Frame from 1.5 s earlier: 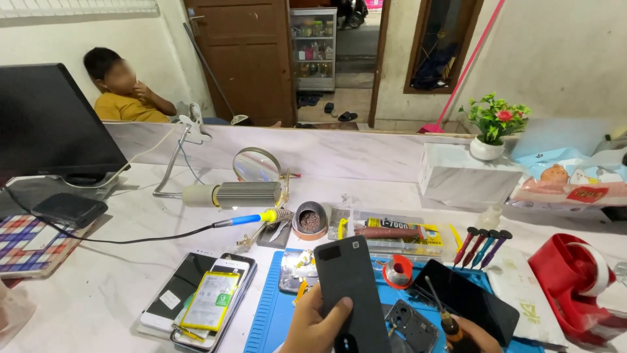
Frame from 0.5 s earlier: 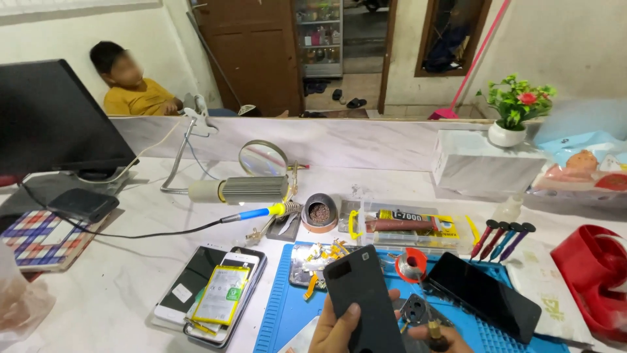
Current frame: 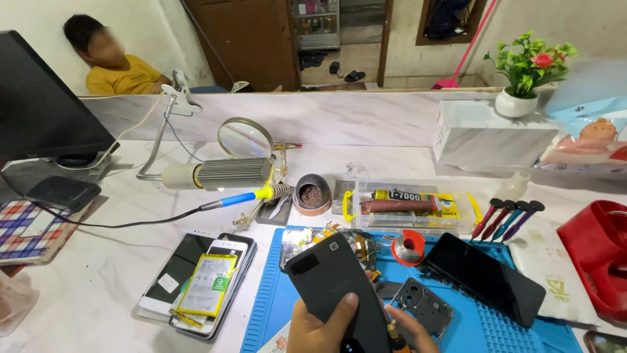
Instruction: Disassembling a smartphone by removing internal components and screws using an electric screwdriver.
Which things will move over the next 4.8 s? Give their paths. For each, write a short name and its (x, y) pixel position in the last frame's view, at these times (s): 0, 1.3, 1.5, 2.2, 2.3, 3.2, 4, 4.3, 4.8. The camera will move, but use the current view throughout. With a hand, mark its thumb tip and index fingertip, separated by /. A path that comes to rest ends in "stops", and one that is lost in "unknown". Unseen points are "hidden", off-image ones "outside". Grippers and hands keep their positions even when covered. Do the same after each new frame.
black phone back cover: (339, 297) (337, 293) (338, 295) (337, 296) (337, 295) (363, 306) (358, 299) stops
black and orange electric screwdriver: (397, 339) (401, 330) (402, 331) (405, 332) (403, 334) (457, 318) (449, 321) stops
left hand: (355, 289)/(365, 277) (353, 288)/(353, 277) (353, 289)/(353, 279) (353, 289)/(350, 278) (352, 288)/(351, 276) (366, 296)/(365, 287) (362, 290)/(362, 280) (362, 290)/(363, 279) (359, 287)/(358, 277)
right hand: (391, 331)/(385, 306) (391, 326)/(389, 306) (396, 328)/(391, 305) (396, 333)/(395, 305) (397, 334)/(394, 307) (445, 339)/(458, 320) (438, 346)/(461, 328) (439, 347)/(461, 331) (444, 346)/(464, 328)

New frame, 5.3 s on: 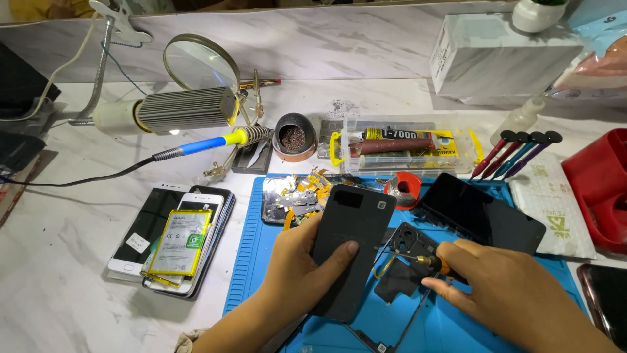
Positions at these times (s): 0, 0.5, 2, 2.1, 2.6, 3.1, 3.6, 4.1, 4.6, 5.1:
right hand: (431, 287)/(452, 268) (433, 288)/(456, 269) (431, 294)/(451, 273) (430, 294)/(450, 274) (430, 297)/(450, 278) (428, 299)/(448, 279) (430, 295)/(448, 275) (431, 293)/(448, 276) (430, 298)/(445, 279) (437, 282)/(454, 264)

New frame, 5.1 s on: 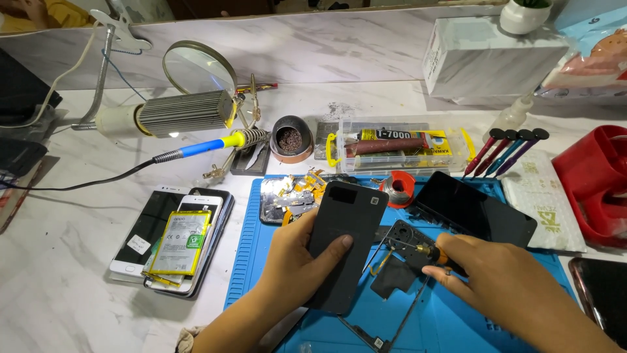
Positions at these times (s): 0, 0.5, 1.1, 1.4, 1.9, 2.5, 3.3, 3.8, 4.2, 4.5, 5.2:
right hand: (431, 278)/(447, 260) (438, 268)/(456, 250) (438, 271)/(451, 249) (437, 272)/(452, 253) (437, 271)/(449, 250) (437, 273)/(451, 255) (435, 276)/(449, 259) stops

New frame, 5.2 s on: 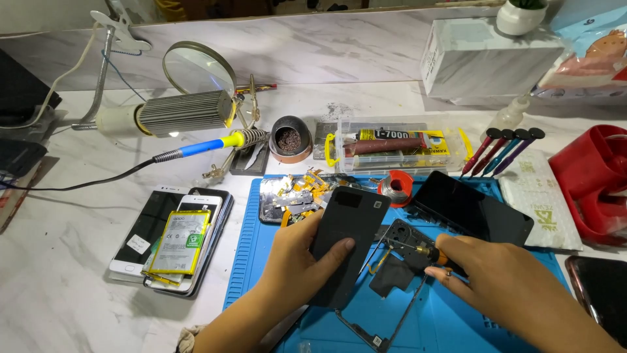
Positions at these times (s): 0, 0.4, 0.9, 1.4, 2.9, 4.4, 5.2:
black and orange electric screwdriver: (439, 256) (439, 257) (439, 256) (447, 246) (455, 238) stops
right hand: (434, 278)/(447, 260) (435, 279)/(447, 262) (433, 277)/(448, 263) (438, 267)/(453, 249) (444, 260)/(463, 242) stops

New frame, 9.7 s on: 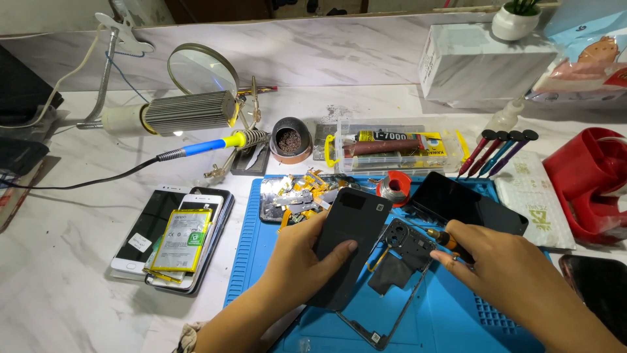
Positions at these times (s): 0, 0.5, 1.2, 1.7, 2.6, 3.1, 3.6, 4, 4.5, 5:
black phone back cover: (346, 248) (346, 248) (347, 250) (349, 252) (369, 236) (382, 266) stops
black and orange electric screwdriver: (448, 240) (447, 241) (448, 240) (449, 237) (426, 274) (417, 282) stops
left hand: (350, 243)/(351, 222) (350, 242)/(351, 221) (351, 244)/(352, 220) (353, 245)/(355, 227) (360, 252)/(348, 261) (375, 271)/(372, 277) stops
right hand: (438, 261)/(457, 247) (437, 262)/(455, 248) (439, 261)/(457, 245) (440, 259)/(457, 241) (396, 289)/(402, 278) (400, 298)/(399, 278) stops

